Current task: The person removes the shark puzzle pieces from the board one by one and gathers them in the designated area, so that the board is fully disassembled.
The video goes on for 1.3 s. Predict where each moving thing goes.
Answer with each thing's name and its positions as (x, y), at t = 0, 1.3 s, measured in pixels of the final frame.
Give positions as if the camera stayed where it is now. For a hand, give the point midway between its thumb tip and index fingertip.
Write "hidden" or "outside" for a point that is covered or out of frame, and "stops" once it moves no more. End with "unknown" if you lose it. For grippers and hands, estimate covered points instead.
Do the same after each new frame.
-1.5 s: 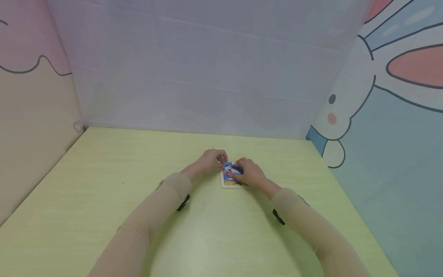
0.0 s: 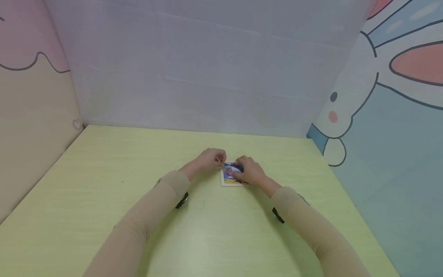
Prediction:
blue and white shark-nose puzzle piece: (227, 165) (221, 156)
left hand: (222, 164) (218, 154)

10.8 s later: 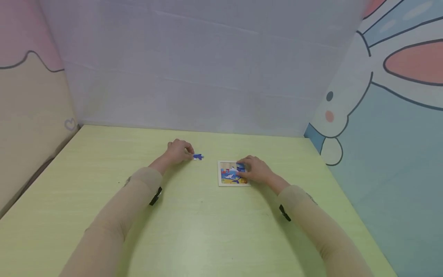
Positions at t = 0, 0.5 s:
left hand: (191, 156) (206, 155)

